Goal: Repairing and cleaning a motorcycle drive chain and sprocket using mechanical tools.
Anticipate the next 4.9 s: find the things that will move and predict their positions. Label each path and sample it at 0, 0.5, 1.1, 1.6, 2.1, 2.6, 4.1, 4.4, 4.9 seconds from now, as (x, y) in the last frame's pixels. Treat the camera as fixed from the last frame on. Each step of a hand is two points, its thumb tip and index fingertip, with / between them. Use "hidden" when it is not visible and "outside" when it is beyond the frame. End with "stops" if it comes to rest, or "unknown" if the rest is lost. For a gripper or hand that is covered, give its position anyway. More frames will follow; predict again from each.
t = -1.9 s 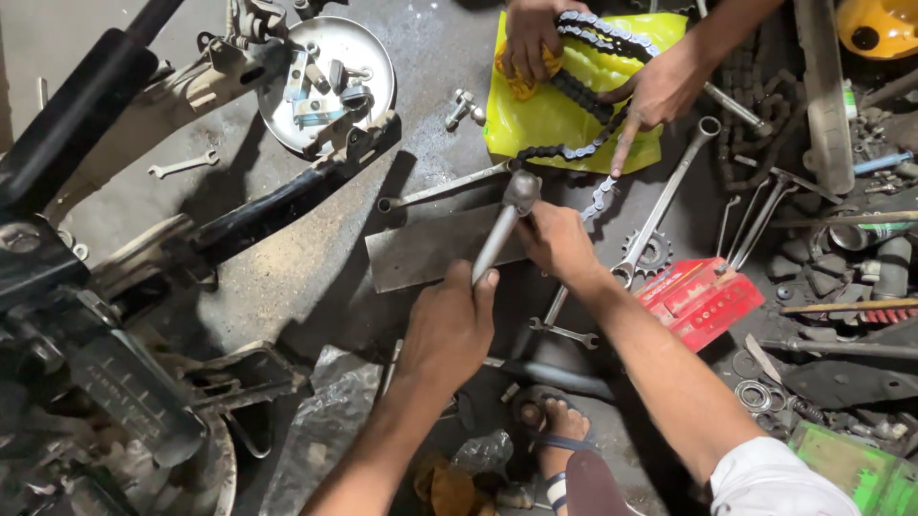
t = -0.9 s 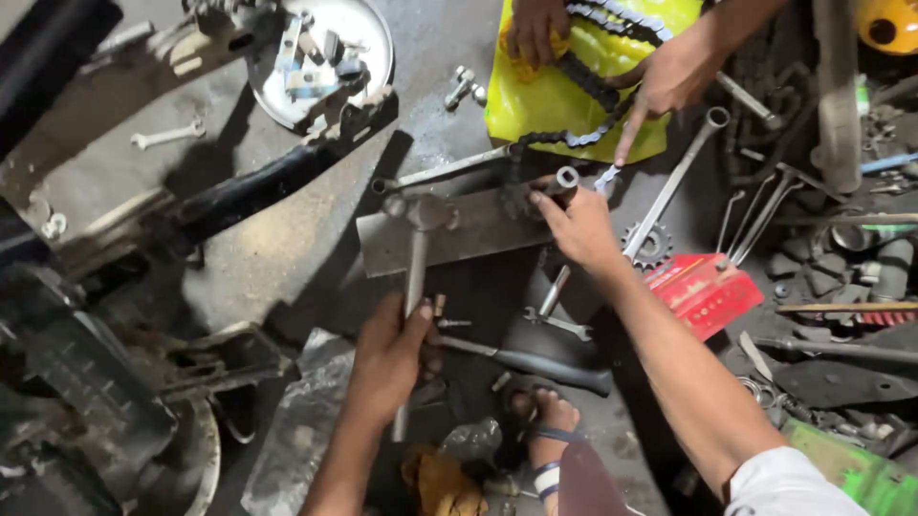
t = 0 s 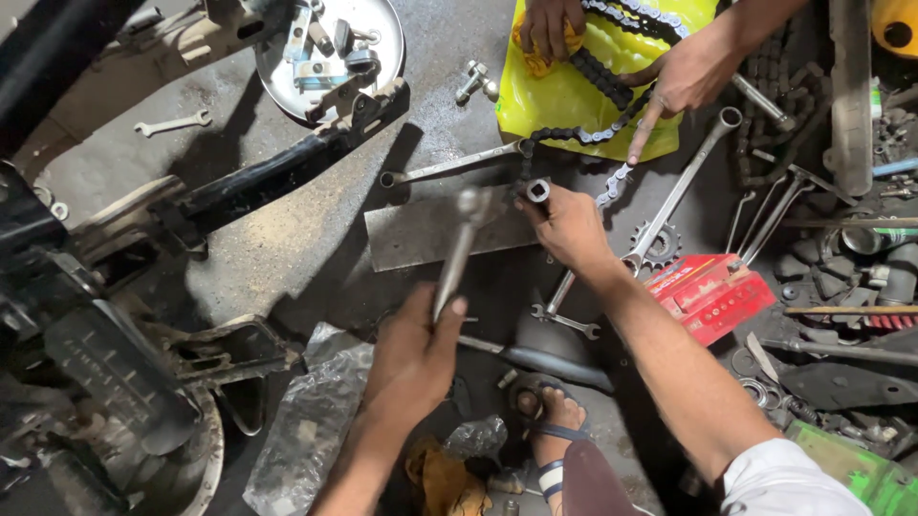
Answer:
ball-peen hammer with steel handle: (453, 269) (507, 204) (436, 189) (393, 297) (419, 285) (511, 225) (413, 284) (439, 276) (502, 213)
long steel socket: (538, 196) (532, 191) (534, 167) (567, 182) (550, 189) (535, 198) (561, 186) (545, 191) (533, 196)
left hand: (458, 301)/(454, 304) (500, 243)/(478, 258) (461, 247)/(440, 257) (413, 322)/(407, 342) (435, 317)/(432, 336) (502, 257)/(486, 273) (421, 311)/(422, 334) (445, 298)/(439, 319) (496, 243)/(474, 259)
right hand: (519, 202)/(525, 193) (521, 204)/(529, 195) (512, 203)/(526, 197) (543, 190)/(542, 180) (528, 197)/(531, 185) (524, 203)/(529, 192) (536, 194)/(536, 182) (524, 199)/(530, 187) (523, 200)/(528, 193)

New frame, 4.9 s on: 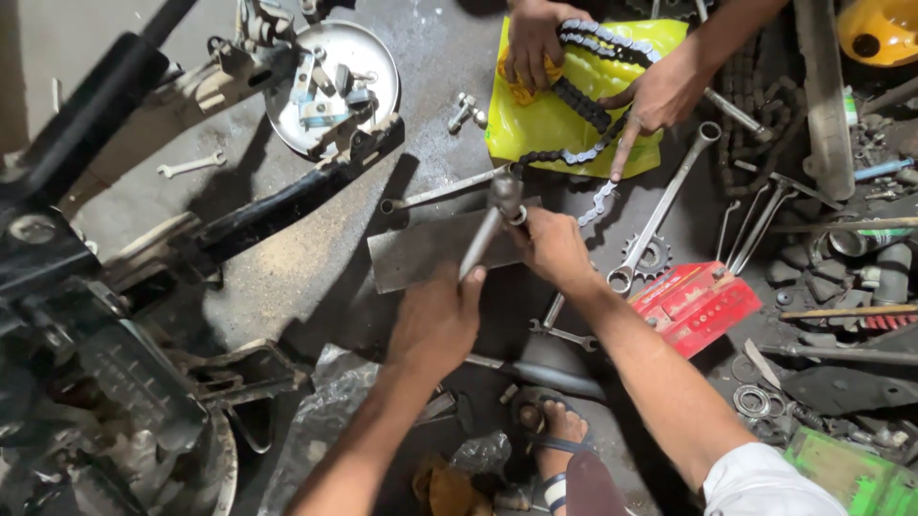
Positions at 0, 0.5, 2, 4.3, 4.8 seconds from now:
left hand: (478, 268)/(460, 283) (485, 277)/(461, 276) (495, 274)/(480, 290) unknown

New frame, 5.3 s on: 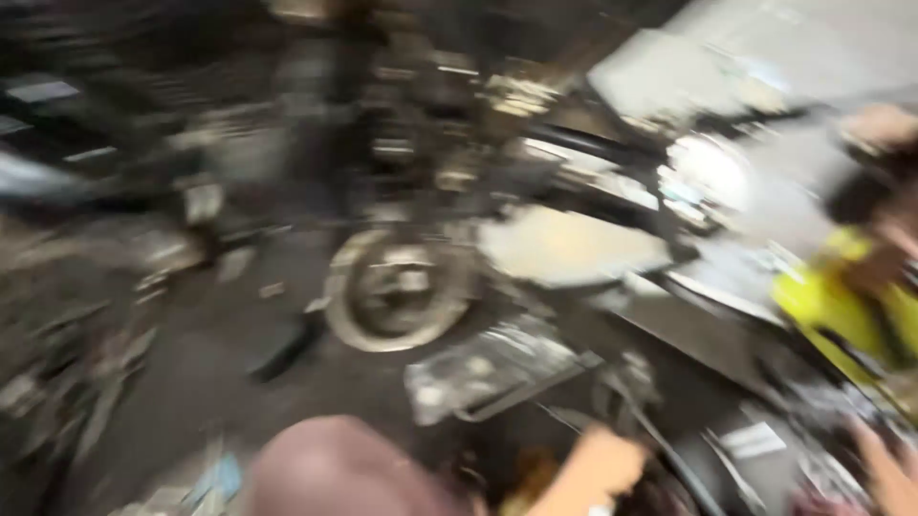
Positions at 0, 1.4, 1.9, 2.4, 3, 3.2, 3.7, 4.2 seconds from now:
long steel socket: hidden hidden hidden hidden outside outside outside (913, 513)
left hand: (594, 421)/(581, 425) (657, 436)/(666, 464) (510, 438)/(511, 444) (473, 482)/(476, 476) outside outside outside outside

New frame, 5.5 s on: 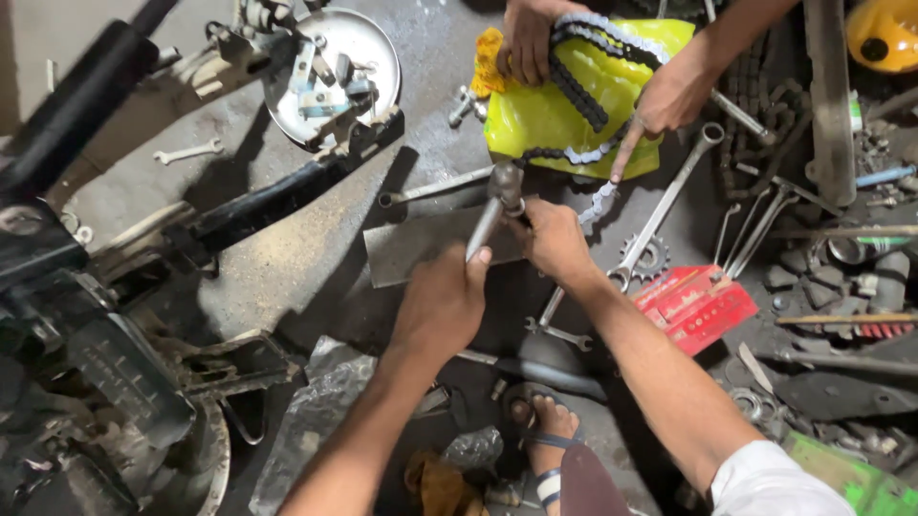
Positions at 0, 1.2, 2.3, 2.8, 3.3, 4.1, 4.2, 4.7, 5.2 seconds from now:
ball-peen hammer with steel handle: (486, 226) (415, 316) (484, 227) (473, 241) (398, 312) (476, 265) (491, 249) (392, 147) (434, 272)
long steel socket: (516, 214) (545, 202) (525, 220) (538, 220) (561, 200) (530, 219) (528, 218) (526, 223) (576, 194)
left hand: (482, 250)/(469, 267) (430, 334)/(422, 354) (479, 246)/(464, 261) (481, 263)/(461, 274) (408, 324)/(410, 345) (476, 293)/(464, 303) (490, 277)/(476, 290) (446, 226)/(443, 239) (449, 292)/(438, 303)
right hand: (507, 222)/(511, 210) (525, 212)/(527, 201) (513, 222)/(523, 213) (525, 231)/(528, 215) (539, 209)/(541, 202) (516, 227)/(525, 217) (517, 227)/(527, 218) (518, 231)/(526, 223) (537, 206)/(548, 193)

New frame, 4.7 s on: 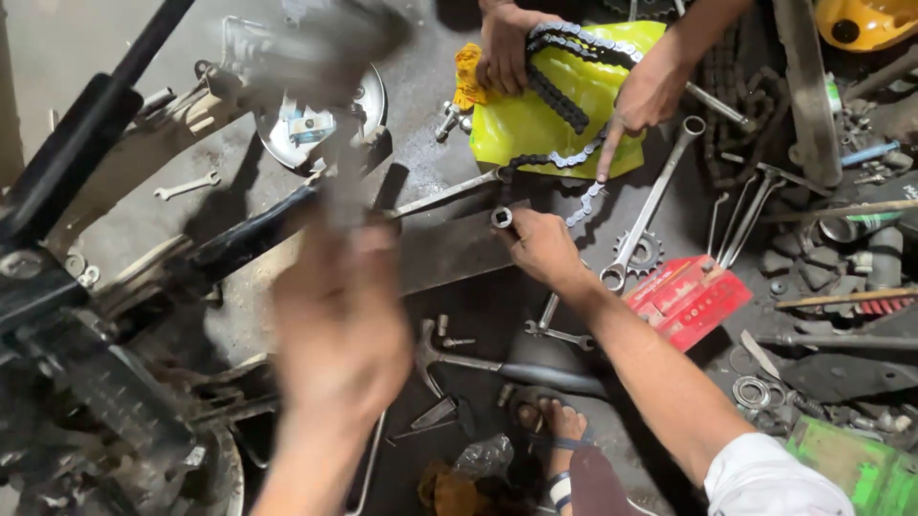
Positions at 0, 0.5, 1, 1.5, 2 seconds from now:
ball-peen hammer with steel handle: (341, 165) (412, 280) (400, 328) (415, 296) (469, 224)
long steel socket: (505, 222) (552, 189) (529, 186) (512, 192) (505, 204)
left hand: (402, 238)/(405, 249) (427, 298)/(419, 310) (410, 338)/(411, 355) (421, 316)/(422, 331) (466, 249)/(453, 262)
right hand: (497, 230)/(506, 222) (515, 204)/(525, 190) (506, 197)/(507, 190) (492, 203)/(493, 193) (493, 210)/(498, 200)

